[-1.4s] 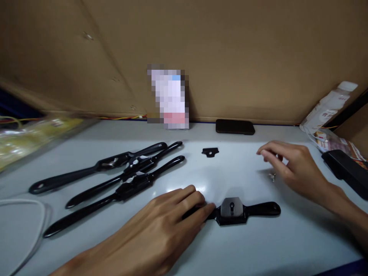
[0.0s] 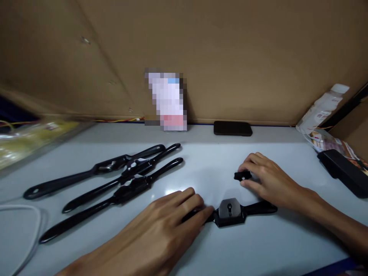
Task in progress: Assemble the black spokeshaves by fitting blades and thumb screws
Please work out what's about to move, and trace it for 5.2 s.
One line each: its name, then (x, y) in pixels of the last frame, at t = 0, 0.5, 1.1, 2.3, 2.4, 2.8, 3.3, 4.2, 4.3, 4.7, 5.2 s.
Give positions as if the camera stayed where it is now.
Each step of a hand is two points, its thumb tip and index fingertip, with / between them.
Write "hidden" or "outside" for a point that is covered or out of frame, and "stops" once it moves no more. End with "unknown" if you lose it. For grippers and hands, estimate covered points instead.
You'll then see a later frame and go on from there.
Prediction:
glossy black spokeshave: (229, 215) (230, 215) (228, 217) (230, 215) (230, 215) (231, 215) (231, 216) (229, 219) (228, 219) (226, 220) (228, 224)
small black cap plate: (243, 176) (243, 194) (225, 208) (227, 210) (226, 210) (226, 210) (226, 210) (225, 214) (224, 214) (223, 216) (221, 220)
silver thumb screw: (268, 176) (268, 176) (268, 176) (236, 203) (232, 207) (230, 205) (231, 206) (229, 208) (228, 208) (227, 211) (225, 215)
left hand: (192, 220)/(216, 212) (195, 219)/(215, 213) (195, 220)/(214, 214) (188, 218)/(213, 212) (189, 218)/(214, 212) (188, 221)/(214, 213) (196, 219)/(209, 217) (205, 221)/(212, 221) (200, 221)/(215, 219) (200, 224)/(215, 221) (201, 226)/(213, 226)
right hand: (241, 181)/(239, 176) (241, 186)/(234, 180) (232, 205)/(233, 215) (234, 199)/(234, 204) (230, 204)/(229, 210) (229, 201)/(228, 208) (230, 200)/(233, 209) (231, 200)/(238, 213) (231, 200)/(237, 215) (232, 205)/(235, 221) (224, 212)/(214, 215)

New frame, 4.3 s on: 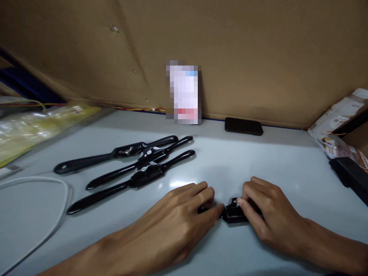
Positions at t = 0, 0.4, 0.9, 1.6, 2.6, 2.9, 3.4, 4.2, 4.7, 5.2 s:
silver thumb screw: (237, 204) (236, 206) (234, 210) (234, 212) (237, 212) (238, 211) (237, 212) (237, 210) stops
left hand: (210, 212)/(224, 212) (210, 215)/(224, 215) (211, 218)/(221, 219) (210, 219)/(236, 205) (213, 217)/(235, 207) (214, 216)/(227, 217) (212, 216)/(228, 213) (213, 215)/(228, 212) (215, 216)/(226, 210) (214, 215)/(224, 214)
right hand: (241, 197)/(246, 212) (242, 202)/(244, 217) (235, 206)/(224, 208) (236, 203)/(242, 216) (245, 200)/(251, 217) (245, 197)/(250, 214) (245, 197)/(250, 215) (235, 206)/(227, 213) (242, 208)/(244, 219) (240, 214)/(240, 222)

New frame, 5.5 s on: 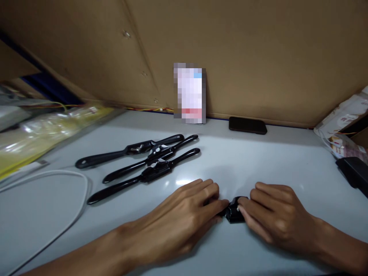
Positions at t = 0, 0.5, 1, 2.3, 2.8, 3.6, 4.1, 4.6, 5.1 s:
glossy black spokeshave: (236, 213) (237, 213) (241, 217) (255, 199) (297, 202) (356, 220) (353, 214) stops
black spokeshave with handle holes: (139, 148) (139, 148) (139, 148) (139, 148) (164, 159) (265, 160) (222, 181) (219, 179) (221, 165)
glossy black spokeshave: (160, 154) (160, 154) (160, 154) (160, 154) (189, 156) (284, 162) (275, 154) (281, 143) (281, 140)
glossy black spokeshave: (156, 172) (156, 172) (156, 172) (156, 172) (205, 172) (295, 185) (284, 170) (300, 152) (294, 150)
left hand: (218, 211)/(227, 212) (219, 211)/(227, 211) (218, 214)/(229, 213) (183, 148)/(180, 128) (207, 153)/(208, 143) (250, 166)/(260, 156) (202, 195)/(211, 180) (197, 184)/(212, 169) (207, 167)/(220, 155)
right hand: (243, 208)/(246, 217) (242, 211)/(250, 224) (243, 207)/(249, 212) (253, 177)/(247, 183) (268, 173)/(256, 177) (281, 165)/(285, 156) (272, 161)/(273, 152) (277, 140)/(279, 135) (224, 163)/(233, 163)

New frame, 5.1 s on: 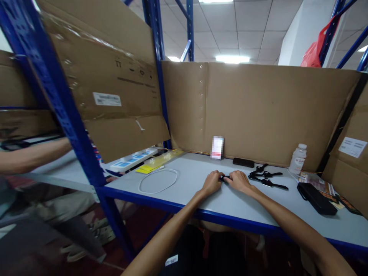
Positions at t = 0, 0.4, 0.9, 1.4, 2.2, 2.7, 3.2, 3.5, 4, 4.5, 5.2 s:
left hand: (217, 181)/(224, 176) (222, 177)/(222, 176) (224, 178)/(225, 175) (223, 179)/(224, 174) (219, 178)/(225, 174) (218, 177)/(225, 174) (219, 177)/(225, 174) (222, 177)/(224, 173) (219, 177)/(226, 174) stops
right hand: (225, 178)/(230, 181) (224, 178)/(229, 177) (227, 176)/(231, 175) stops

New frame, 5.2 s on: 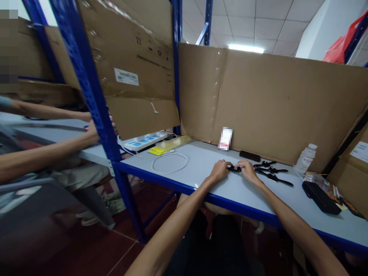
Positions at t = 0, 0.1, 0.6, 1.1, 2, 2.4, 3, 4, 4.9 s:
left hand: (226, 167)/(232, 166) (226, 167)/(232, 166) (226, 167)/(233, 166) (226, 167)/(233, 165) (227, 167)/(233, 166) (230, 167)/(231, 166) (232, 167)/(230, 166) (236, 171)/(235, 171) (229, 163)/(228, 164)
right hand: (234, 165)/(235, 165) (234, 165)/(235, 165) (233, 166)/(234, 168) (232, 166)/(234, 167) (233, 166)/(235, 167) (234, 166)/(237, 167) (233, 166)/(235, 165) (239, 167)/(241, 165) (248, 162)/(250, 161)

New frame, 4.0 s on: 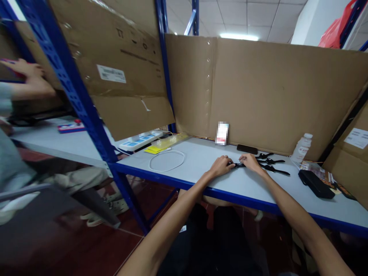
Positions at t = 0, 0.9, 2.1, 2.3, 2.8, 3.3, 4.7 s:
black spokeshave with handle holes: (237, 166) (233, 167) (233, 167) (233, 167) (240, 167) (237, 166) (225, 162)
left hand: (234, 165)/(233, 164) (226, 157)/(226, 158) (225, 154)/(225, 157) (224, 154)/(223, 152) (238, 165)/(236, 154) (234, 162)/(232, 155) (228, 158)/(227, 156)
right hand: (237, 160)/(239, 158) (246, 155)/(248, 154) (239, 164)/(242, 162) (243, 162)/(246, 159) (237, 160)/(239, 160) (242, 161)/(244, 162) (274, 159)/(278, 158)

